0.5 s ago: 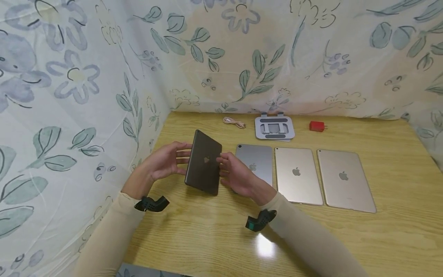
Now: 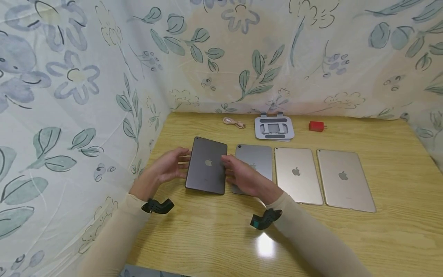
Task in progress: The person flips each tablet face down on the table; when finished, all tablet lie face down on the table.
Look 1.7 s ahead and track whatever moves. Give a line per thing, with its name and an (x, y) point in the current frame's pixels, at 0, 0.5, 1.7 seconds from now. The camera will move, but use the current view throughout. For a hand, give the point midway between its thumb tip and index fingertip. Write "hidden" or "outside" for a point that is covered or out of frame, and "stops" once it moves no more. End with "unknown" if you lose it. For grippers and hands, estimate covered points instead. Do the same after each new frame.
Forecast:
right hand: (224, 158) (227, 159) (244, 161)

